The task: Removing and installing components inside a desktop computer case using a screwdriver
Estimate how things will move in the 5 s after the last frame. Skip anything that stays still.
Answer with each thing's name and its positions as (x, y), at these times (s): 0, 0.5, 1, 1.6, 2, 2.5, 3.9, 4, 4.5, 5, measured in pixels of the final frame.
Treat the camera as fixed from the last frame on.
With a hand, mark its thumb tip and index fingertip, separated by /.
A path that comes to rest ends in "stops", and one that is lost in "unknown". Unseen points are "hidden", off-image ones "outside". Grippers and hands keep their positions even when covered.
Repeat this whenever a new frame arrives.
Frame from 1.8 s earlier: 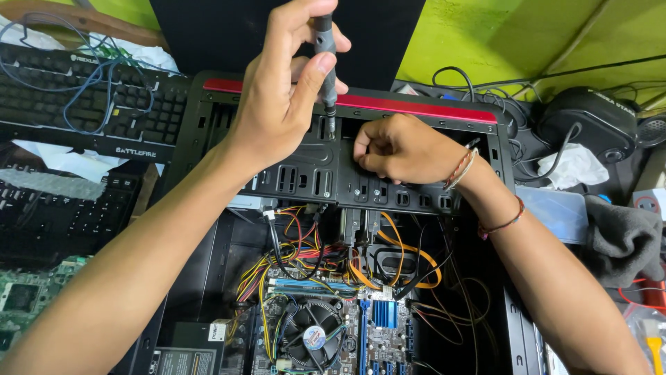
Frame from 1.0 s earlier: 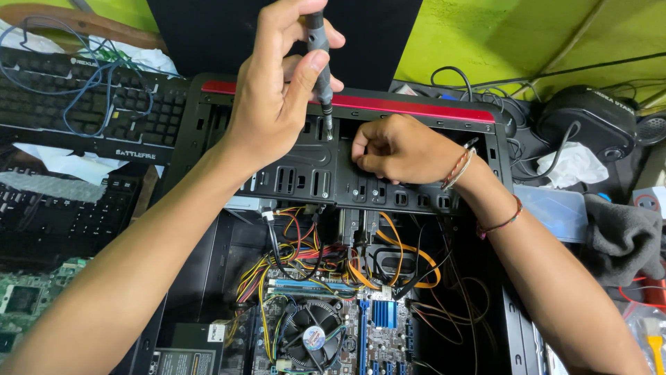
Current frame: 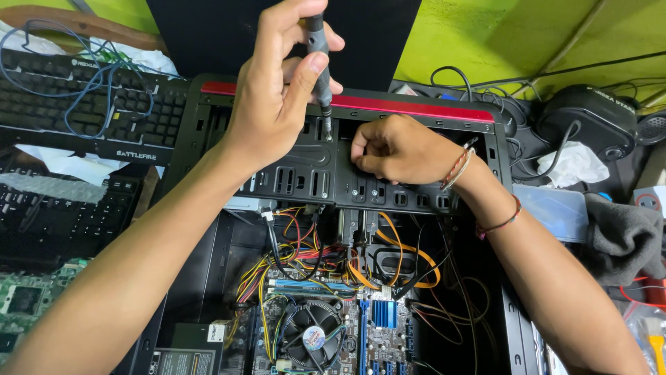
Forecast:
gray and black screwdriver: (321, 72) (328, 82) (328, 84) (333, 80) (341, 89) (339, 85) (332, 86) (325, 85) (336, 84) (344, 91)
left hand: (316, 54)/(316, 8) (332, 65)/(327, 15) (321, 80)/(328, 30) (345, 94)/(341, 31) (350, 104)/(354, 48) (349, 99)/(347, 45) (349, 100)/(333, 46) (343, 99)/(323, 47) (345, 100)/(356, 28) (351, 105)/(368, 53)

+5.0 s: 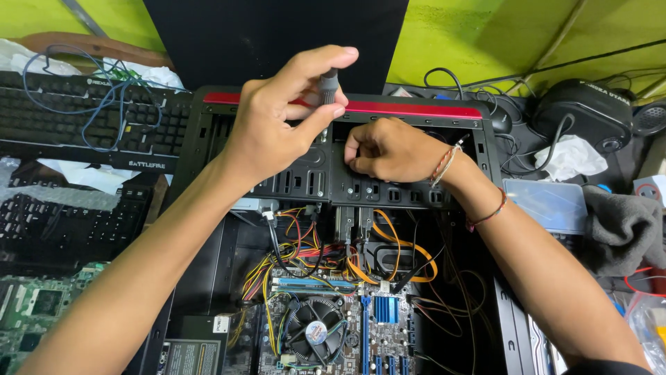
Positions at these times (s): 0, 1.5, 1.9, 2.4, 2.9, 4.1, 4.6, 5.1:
gray and black screwdriver: (329, 94) (322, 91) (319, 107) (324, 135) (324, 133) hidden hidden hidden
left hand: (338, 106)/(348, 58) (339, 97)/(338, 49) (320, 114)/(318, 93) (320, 133)/(306, 111) (310, 136)/(304, 101) (322, 134)/(338, 96) (337, 119)/(345, 101) (352, 116)/(348, 98)

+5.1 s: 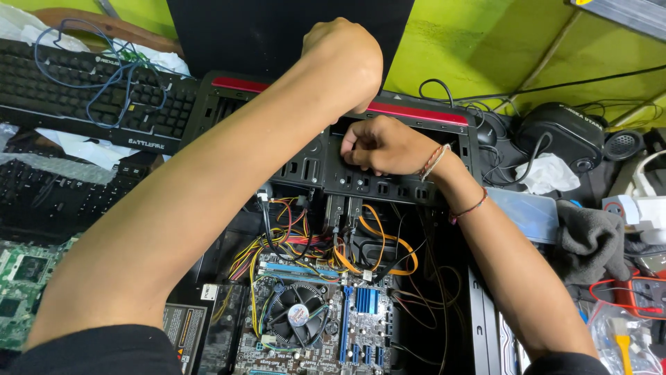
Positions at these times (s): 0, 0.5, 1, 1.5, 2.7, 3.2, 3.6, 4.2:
left hand: (349, 108)/(346, 93) (353, 119)/(344, 114) (349, 112)/(344, 97) (323, 113)/(325, 96) (318, 113)/(325, 96) (340, 110)/(344, 83) (326, 105)/(335, 92) (321, 113)/(328, 98)

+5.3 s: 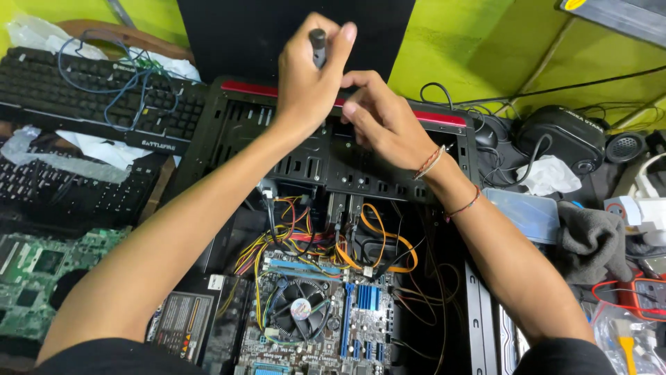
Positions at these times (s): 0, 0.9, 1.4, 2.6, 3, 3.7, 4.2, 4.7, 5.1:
gray and black screwdriver: (319, 56) hidden hidden (323, 106) (324, 112) hidden hidden hidden hidden
left hand: (350, 29)/(338, 49) (357, 76)/(355, 73) (340, 94)/(338, 110) (338, 99)/(333, 93) (348, 101)/(331, 96) (342, 98)/(337, 90) (353, 90)/(351, 85) (347, 98)/(334, 103) (340, 98)/(339, 115)
right hand: (348, 107)/(342, 86) (229, 9)/(286, 99) (249, 25)/(312, 98) (282, 45)/(309, 71) (287, 44)/(315, 73) (281, 35)/(293, 80) (288, 34)/(301, 78) (287, 34)/(301, 80) (290, 39)/(301, 84)

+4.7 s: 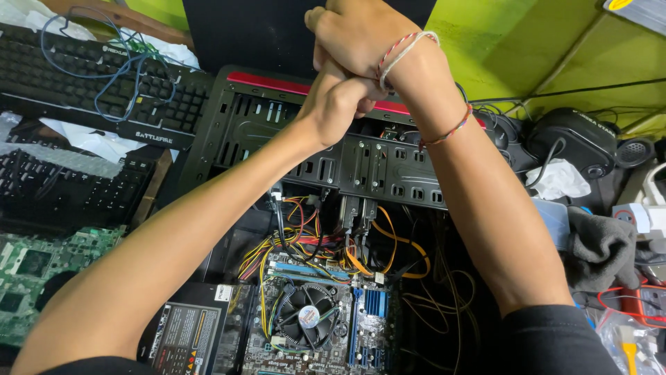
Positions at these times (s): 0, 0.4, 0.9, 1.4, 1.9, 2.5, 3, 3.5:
gray and black screwdriver: hidden hidden hidden (353, 98) (345, 104) (339, 111) stops
left hand: (376, 94)/(362, 99) (371, 95)/(367, 114) (359, 89)/(352, 100) (362, 99)/(368, 86) (355, 94)/(352, 97) (358, 96)/(339, 101) (357, 97)/(345, 102) (357, 96)/(339, 106)
right hand: (313, 19)/(325, 72) (316, 25)/(325, 76) (281, 18)/(301, 70) (327, 34)/(338, 60) (322, 59)/(324, 67) (313, 49)/(315, 57) (305, 32)/(316, 73) (299, 26)/(311, 69)

